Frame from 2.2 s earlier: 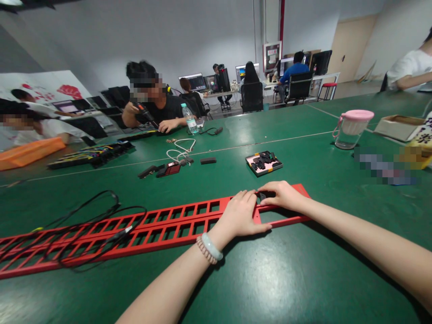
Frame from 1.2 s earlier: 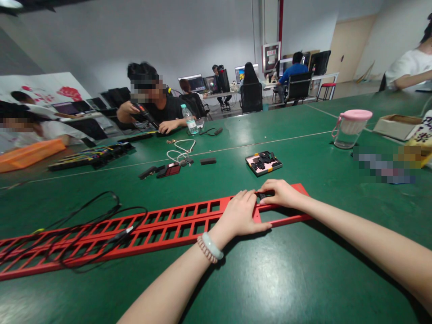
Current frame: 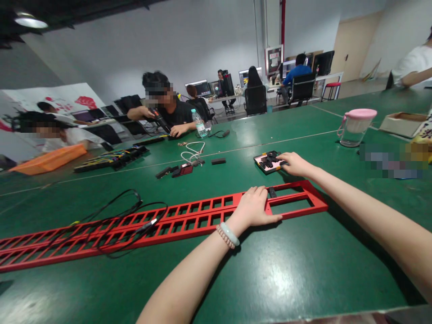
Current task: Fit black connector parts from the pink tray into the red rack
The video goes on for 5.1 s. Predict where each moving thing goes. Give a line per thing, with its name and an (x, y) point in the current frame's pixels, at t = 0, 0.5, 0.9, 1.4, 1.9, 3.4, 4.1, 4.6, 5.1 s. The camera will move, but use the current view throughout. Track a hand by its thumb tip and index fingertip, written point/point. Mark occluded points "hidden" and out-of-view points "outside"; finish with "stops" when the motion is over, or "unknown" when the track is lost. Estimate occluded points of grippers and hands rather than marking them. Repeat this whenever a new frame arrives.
small black connector: hidden hidden (280, 162) (280, 159) (283, 167) (277, 185) stops
right hand: (283, 166)/(275, 161) (283, 166)/(276, 165) (283, 165)/(277, 163) (281, 164)/(277, 160) (278, 172)/(287, 171) (281, 194)/(272, 183) (280, 195)/(272, 184) (279, 195)/(271, 185) (278, 196)/(275, 184)

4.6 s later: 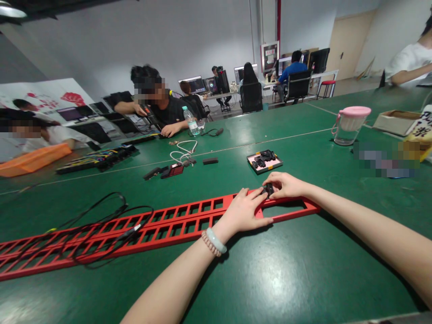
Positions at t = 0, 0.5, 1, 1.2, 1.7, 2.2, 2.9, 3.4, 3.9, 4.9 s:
right hand: (271, 199)/(263, 187) (270, 199)/(268, 186) (270, 198)/(267, 188) (269, 197)/(267, 189) (270, 198)/(267, 188) (270, 199)/(268, 189) (269, 200)/(268, 191) (269, 200)/(268, 192) (269, 200)/(268, 193) (274, 195)/(266, 195)

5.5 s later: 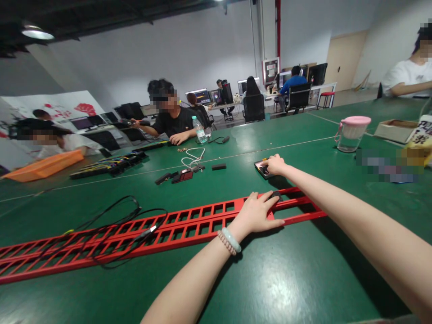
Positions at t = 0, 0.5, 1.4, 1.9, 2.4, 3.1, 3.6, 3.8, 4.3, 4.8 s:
small black connector: hidden (265, 161) (287, 178) (288, 180) (285, 188) (283, 189) stops
right hand: (267, 167)/(261, 165) (263, 163)/(262, 162) (289, 183)/(283, 172) (286, 187)/(282, 179) (286, 194)/(280, 184) (286, 195)/(279, 188) stops

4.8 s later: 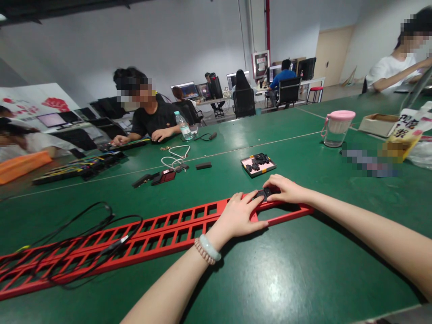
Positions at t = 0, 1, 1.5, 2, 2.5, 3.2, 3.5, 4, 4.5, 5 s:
right hand: (268, 200)/(266, 191) (269, 200)/(264, 192) (269, 199)/(263, 193) (267, 201)/(266, 200) (269, 202)/(266, 199) (272, 186)/(263, 184) (275, 185)/(263, 184) (252, 165)/(251, 165) (251, 167)/(254, 170) (262, 164)/(263, 166)

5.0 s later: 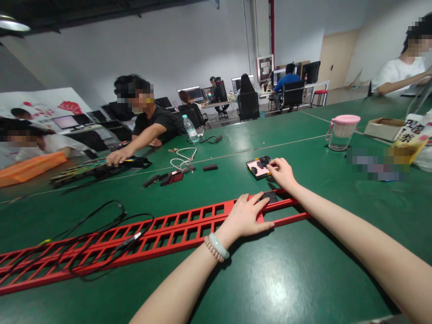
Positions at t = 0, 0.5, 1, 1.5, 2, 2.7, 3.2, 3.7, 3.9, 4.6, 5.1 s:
small black connector: (271, 167) (287, 179) (283, 181) (281, 189) (280, 190) (279, 193) (277, 195) stops
left hand: (275, 227)/(270, 199) (275, 227)/(271, 199) (275, 226)/(270, 198) (275, 226)/(271, 199) (275, 226)/(271, 199) (276, 226)/(271, 199) (276, 227)/(279, 199) unknown
right hand: (268, 166)/(268, 168) (285, 184)/(290, 174) (288, 180)/(280, 175) (282, 195)/(276, 181) (282, 197)/(275, 185) (283, 199)/(275, 189) (281, 200)/(274, 190) (281, 198)/(273, 189) (281, 198)/(273, 188) (281, 199)/(278, 194) (282, 200)/(281, 197)

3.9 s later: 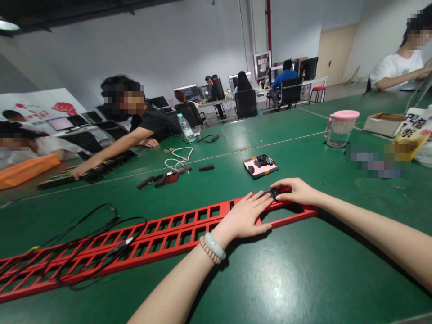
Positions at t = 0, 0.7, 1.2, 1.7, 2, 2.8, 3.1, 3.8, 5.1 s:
right hand: (278, 199)/(271, 189) (278, 200)/(275, 195) (279, 200)/(278, 198) (279, 200)/(277, 199) (278, 200)/(277, 200) (278, 200)/(278, 200) (278, 201)/(277, 200) (278, 197)/(276, 200) (252, 170)/(244, 163)

